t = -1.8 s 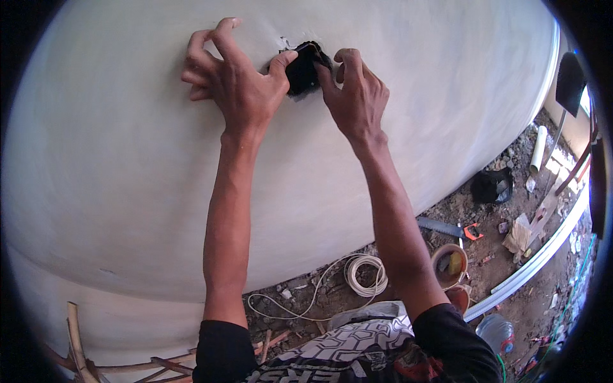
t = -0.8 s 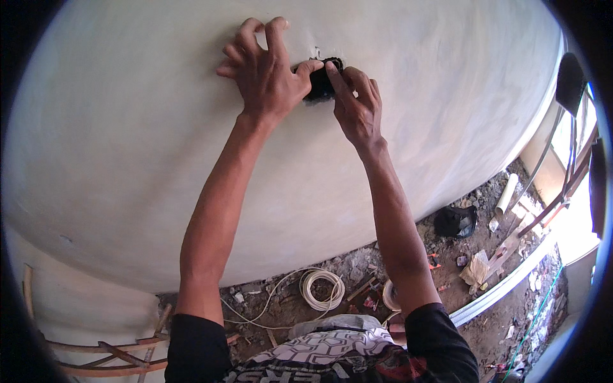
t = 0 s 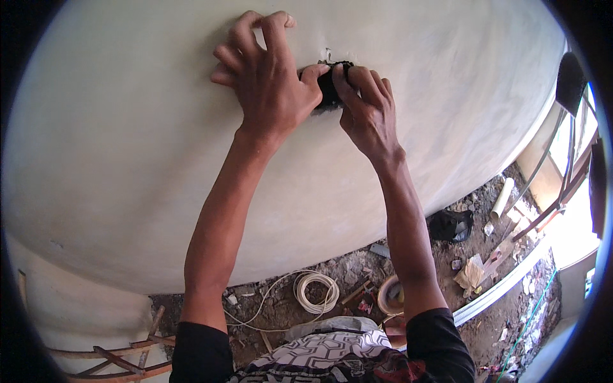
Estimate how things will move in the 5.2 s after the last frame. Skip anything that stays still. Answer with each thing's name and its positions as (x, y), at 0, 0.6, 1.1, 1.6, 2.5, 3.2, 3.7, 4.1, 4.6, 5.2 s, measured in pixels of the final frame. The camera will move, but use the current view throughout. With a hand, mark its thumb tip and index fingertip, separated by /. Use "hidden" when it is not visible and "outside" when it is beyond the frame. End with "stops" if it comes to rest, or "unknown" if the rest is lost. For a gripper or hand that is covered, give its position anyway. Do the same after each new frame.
black plastic electrical box: (329, 87) (328, 84) (326, 85) (320, 82) (303, 79) (312, 92) (327, 271) (355, 313) (344, 327) (358, 304)
left hand: (315, 64)/(292, 23) (306, 63)/(284, 29) (304, 66)/(278, 35) (302, 64)/(271, 30) (300, 86)/(287, 60) (304, 88)/(295, 80) (322, 72)/(341, 71) (345, 80)/(371, 74) (304, 329)/(302, 325) (290, 359)/(287, 355)
right hand: (349, 98)/(334, 68) (345, 96)/(337, 67) (341, 88)/(355, 93) (340, 86)/(352, 87) (332, 85)/(339, 83) (341, 99)/(348, 97) (337, 269)/(345, 274) (362, 312)/(367, 314) (348, 330)/(348, 334) (359, 306)/(362, 310)

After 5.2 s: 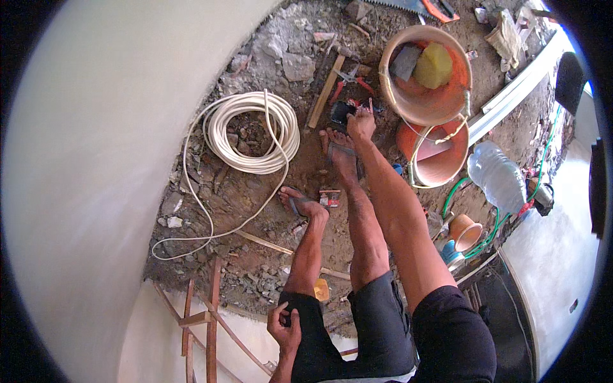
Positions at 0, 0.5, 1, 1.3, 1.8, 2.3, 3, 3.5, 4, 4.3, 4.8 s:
red-handled scissors: (350, 79) (350, 83) (354, 100) outside hidden hidden hidden hidden hidden hidden hidden
left hand: (297, 311)/(288, 305) (297, 315)/(288, 308) (299, 304)/(290, 296) outside unknown
right hand: (347, 116)/(354, 119) (359, 91)/(363, 83) (347, 121)/(363, 95) outside unknown

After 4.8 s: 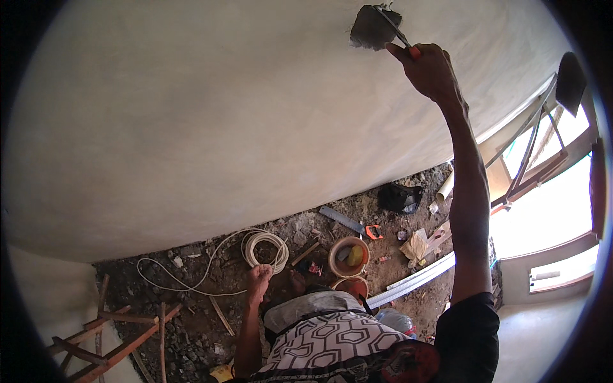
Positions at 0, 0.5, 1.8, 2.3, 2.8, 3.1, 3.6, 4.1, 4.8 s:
red-handled scissors: (403, 38) (403, 32) (409, 33) (404, 28) (404, 24) (396, 28) (390, 25) (409, 55) (366, 31)
left hand: (270, 269)/(269, 270) (272, 268)/(271, 269) (264, 275)/(264, 277) (267, 276)/(266, 277) (269, 277)/(266, 281) (268, 276)/(266, 280) (271, 278)/(269, 279) (267, 282)/(265, 285) (244, 289)/(245, 288)
right hand: (391, 46)/(416, 70) (399, 37)/(423, 60) (401, 43)/(429, 66) (398, 42)/(428, 60) (408, 35)/(421, 40) (391, 31)/(412, 57) (396, 29)/(420, 50) (400, 64)/(419, 91) (357, 21)/(349, 40)

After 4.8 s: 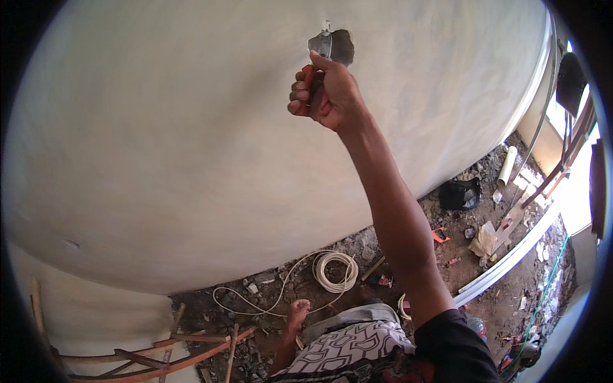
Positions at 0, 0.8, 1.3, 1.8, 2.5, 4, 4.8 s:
red-handled scissors: (322, 59) (314, 53) (317, 47) (306, 59) (316, 46) (329, 59) (347, 58)
left hand: (308, 304)/(308, 303) (307, 304)/(308, 305) (306, 303)/(307, 304) (305, 302)/(306, 304) (306, 302)/(306, 302) (307, 303)/(308, 304) (319, 298)/(319, 299)
right hand: (313, 54)/(310, 74) (301, 49)/(292, 66) (303, 44)/(289, 61) (308, 43)/(296, 63) (300, 42)/(288, 59) (324, 42)/(321, 60) (344, 46)/(351, 68)

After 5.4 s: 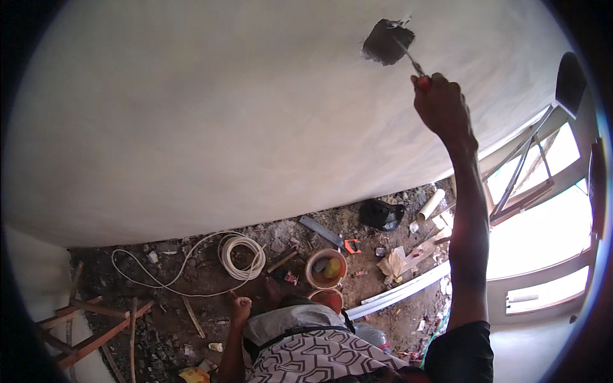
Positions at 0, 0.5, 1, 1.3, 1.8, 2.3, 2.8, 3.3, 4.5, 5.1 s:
red-handled scissors: (418, 69) (432, 55) (427, 52) (423, 53) (423, 54) (420, 50) (415, 52) (418, 54) (379, 241) (357, 187)
left hand: (249, 301)/(250, 303) (249, 299)/(249, 302) (250, 295)/(250, 297) (246, 293)/(246, 296) (243, 296)/(242, 300) (244, 291)/(240, 295) (241, 296)/(241, 301) (240, 293)/(238, 298) (365, 58)/(364, 54) (187, 143)/(184, 123)
right hand: (420, 77)/(432, 89) (428, 64)/(444, 80) (428, 59)/(444, 71) (423, 60)/(439, 75) (415, 64)/(436, 80) (413, 56)/(435, 75) (407, 58)/(427, 80) (412, 59)/(430, 77) (365, 244)/(366, 257) (348, 194)/(341, 206)

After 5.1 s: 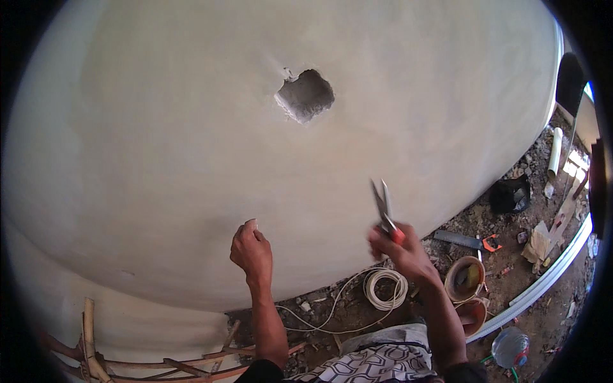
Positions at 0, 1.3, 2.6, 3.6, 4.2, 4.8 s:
red-handled scissors: (388, 222) (288, 113) (294, 107) (322, 102) (326, 102) (396, 125)
left hand: (259, 235)/(251, 224) (326, 338)/(321, 339) (329, 339)/(326, 341) (345, 343)/(342, 345) (348, 341)/(346, 342) (365, 214)/(370, 202)
right hand: (374, 235)/(378, 245) (269, 115)/(271, 137) (277, 103)/(281, 128) (304, 87)/(317, 112) (322, 92)/(330, 121) (382, 140)/(397, 155)

